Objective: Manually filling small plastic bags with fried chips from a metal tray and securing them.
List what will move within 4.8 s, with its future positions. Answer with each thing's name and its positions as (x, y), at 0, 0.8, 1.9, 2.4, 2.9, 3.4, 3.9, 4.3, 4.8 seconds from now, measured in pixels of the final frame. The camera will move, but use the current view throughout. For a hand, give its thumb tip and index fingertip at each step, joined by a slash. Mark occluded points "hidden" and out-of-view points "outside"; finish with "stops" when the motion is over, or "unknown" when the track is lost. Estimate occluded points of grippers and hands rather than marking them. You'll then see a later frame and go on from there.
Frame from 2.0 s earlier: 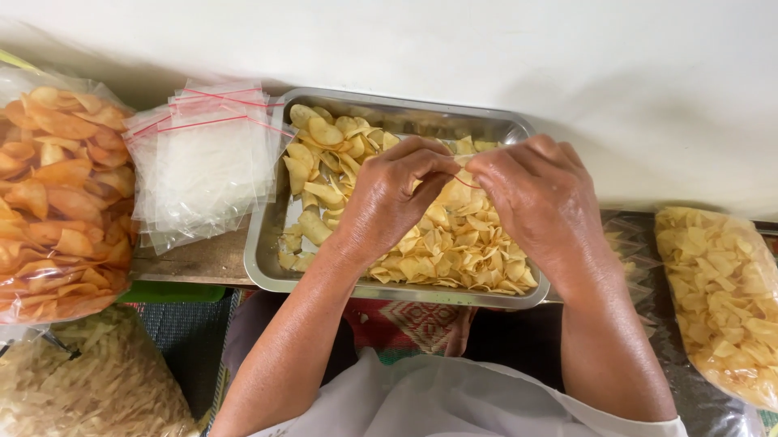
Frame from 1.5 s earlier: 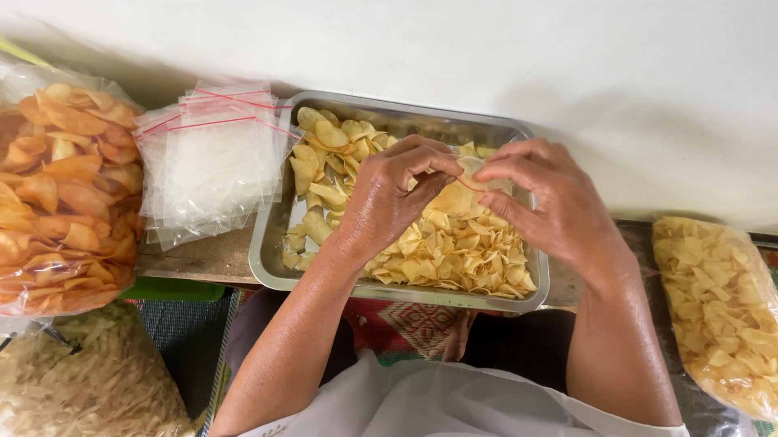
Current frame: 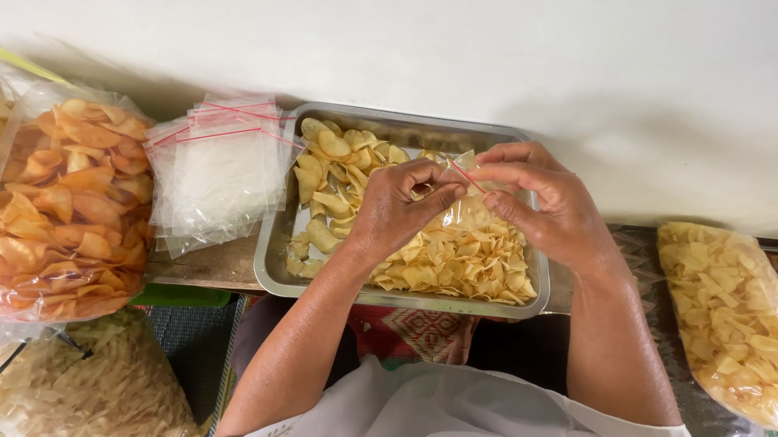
small clear zip bag of chips: (462, 202) (470, 213) (459, 189) (467, 228) (471, 226) (471, 223) (470, 223) (468, 222) (462, 218)
left hand: (461, 190)/(463, 185) (457, 197)/(464, 190) (447, 179)/(450, 172) (478, 217)/(477, 195) (463, 186)/(471, 175) (469, 189)/(473, 169) (470, 186)/(474, 173) (466, 180)/(471, 170) (459, 178)/(463, 168)
right hand: (487, 201)/(469, 176) (498, 193)/(480, 176) (527, 192)/(515, 159) (515, 180)/(511, 180) (496, 186)/(492, 177) (492, 189)/(485, 178) (492, 188)/(490, 176) (496, 185)/(495, 172) (508, 179)/(506, 168)

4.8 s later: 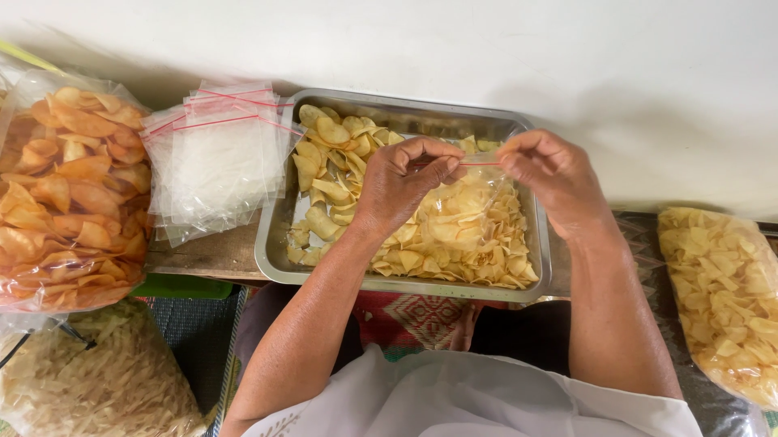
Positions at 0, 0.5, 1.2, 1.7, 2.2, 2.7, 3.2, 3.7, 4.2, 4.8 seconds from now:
small clear zip bag of chips: (459, 204) (462, 207) (466, 204) (469, 195) (569, 189) (685, 370) (646, 417) (634, 391) (616, 384) (635, 407)
left hand: (456, 162)/(459, 153) (459, 174)/(458, 114) (459, 164)/(464, 152) (452, 165)/(455, 145) (447, 163)/(446, 132) (450, 159)/(444, 135) (452, 171)/(443, 149) (444, 176)/(437, 152) (448, 179)/(447, 161) (433, 196)/(438, 170)
right hand: (504, 164)/(502, 153) (484, 184)/(483, 165) (487, 170)/(484, 157) (497, 174)/(497, 162) (618, 186)/(617, 180) (732, 382)/(730, 379) (676, 434)/(674, 429) (665, 409)/(660, 403) (641, 396)/(640, 390) (667, 402)/(687, 395)

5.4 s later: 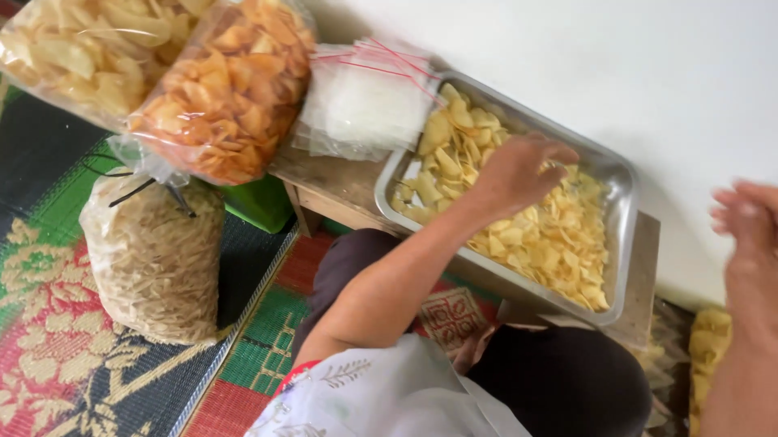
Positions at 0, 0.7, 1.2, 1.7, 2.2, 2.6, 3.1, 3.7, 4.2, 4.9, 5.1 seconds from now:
small clear zip bag with red seal: hidden (369, 54) (364, 48) (372, 31) (391, 30) (391, 26) (551, 6) (623, 59) (654, 78) (671, 71) (682, 90)
left hand: (560, 171)/(576, 159) (526, 121)/(529, 121) (472, 127)/(475, 130) (458, 148)/(459, 154) (579, 65)/(574, 83) (608, 68)/(598, 94) (604, 103)/(627, 98) (671, 62)/(644, 77) (639, 82)/(627, 93) (659, 56)/(655, 69) (720, 28)/outside
right hand: (752, 205)/(749, 187) (389, 74)/(391, 9) (390, 74)/outside (397, 50)/outside (412, 10)/(413, 9) outside outside (661, 75)/(661, 78) (686, 78)/(695, 62) (696, 92)/(690, 92) (704, 113)/(691, 117)

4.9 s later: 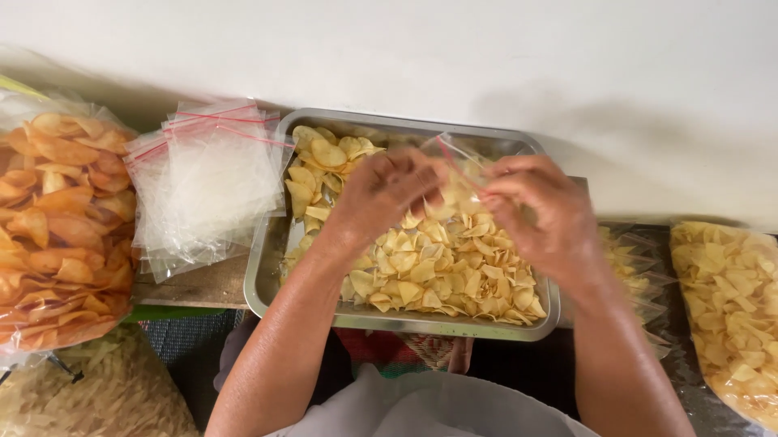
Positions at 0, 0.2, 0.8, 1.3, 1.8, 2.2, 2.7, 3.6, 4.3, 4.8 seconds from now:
small clear zip bag with red seal: (456, 180) (450, 222) (464, 252) (466, 281) (456, 289) (491, 286) (477, 282) (455, 209) (328, 96) (340, 96)
left hand: (432, 172)/(437, 181) (436, 182)/(445, 118) (445, 234)/(439, 228) (453, 245)/(457, 238) (455, 226)/(456, 225) (448, 271)/(466, 253) (449, 301)/(465, 279) (430, 206)/(425, 204) (314, 118)/(302, 112) (323, 114)/(312, 113)
right hand: (489, 196)/(486, 194) (500, 221)/(491, 224) (501, 233)/(489, 225) (499, 229)/(490, 235) (503, 287)/(493, 288) (533, 249)/(499, 259) (539, 262)/(522, 269) (492, 200)/(496, 175) (346, 175)/(335, 146) (386, 186)/(374, 172)

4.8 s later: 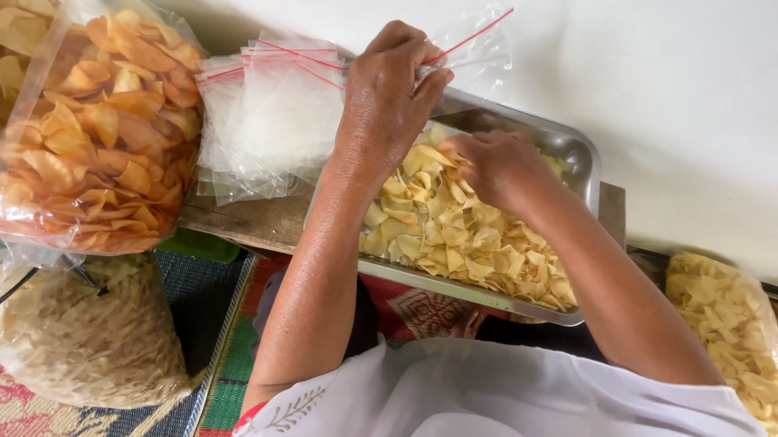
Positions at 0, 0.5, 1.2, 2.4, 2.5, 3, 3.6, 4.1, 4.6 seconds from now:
small clear zip bag with red seal: (468, 61) (522, 140) (541, 183) (507, 109) (507, 109) (510, 118) (523, 145) (537, 167) (508, 111)
yellow fried chip: (451, 154) (607, 159) hidden (497, 120) (496, 120) (501, 123) hidden hidden hidden
yellow fried chip: hidden hidden hidden hidden hidden (472, 205) (577, 149) hidden hidden
left hand: (444, 75)/(434, 72) (492, 140)/(486, 136) (505, 174)/(527, 160) (475, 115)/(483, 92) (473, 117)/(481, 90) (478, 125)/(489, 99) (492, 148)/(511, 124) (505, 169)/(526, 145) (468, 112)/(485, 87)
right hand: (459, 164)/(445, 148) (622, 148)/(637, 131) (566, 175)/(562, 166) (463, 204)/(462, 175) (467, 203)/(467, 183) (478, 223)/(475, 204) (613, 149)/(612, 148) (571, 161)/(557, 161) (490, 191)/(479, 167)

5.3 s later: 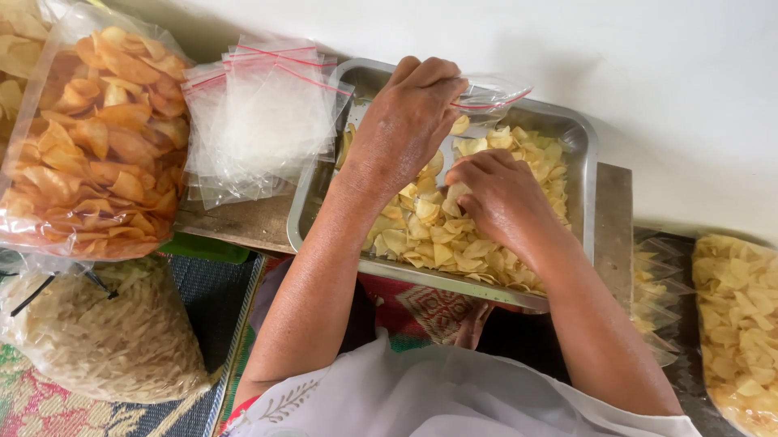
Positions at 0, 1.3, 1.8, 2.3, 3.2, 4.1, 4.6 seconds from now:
small clear zip bag with red seal: (489, 104) (519, 162) (485, 107) (493, 112) (514, 162) (488, 122) (512, 160)
yellow fried chip: (456, 199) (526, 145) hidden hidden hidden hidden hidden
left hand: (449, 115)/(463, 90) (474, 158)/(502, 146) (446, 110)/(460, 81) (456, 115)/(472, 95) (485, 165)/(509, 135) (456, 121)/(457, 108) (475, 156)/(497, 139)
right hand: (468, 201)/(457, 183) (557, 162)/(531, 165) (461, 198)/(457, 179) (480, 200)/(456, 186) (535, 160)/(531, 171) (482, 190)/(461, 185) (538, 149)/(544, 149)

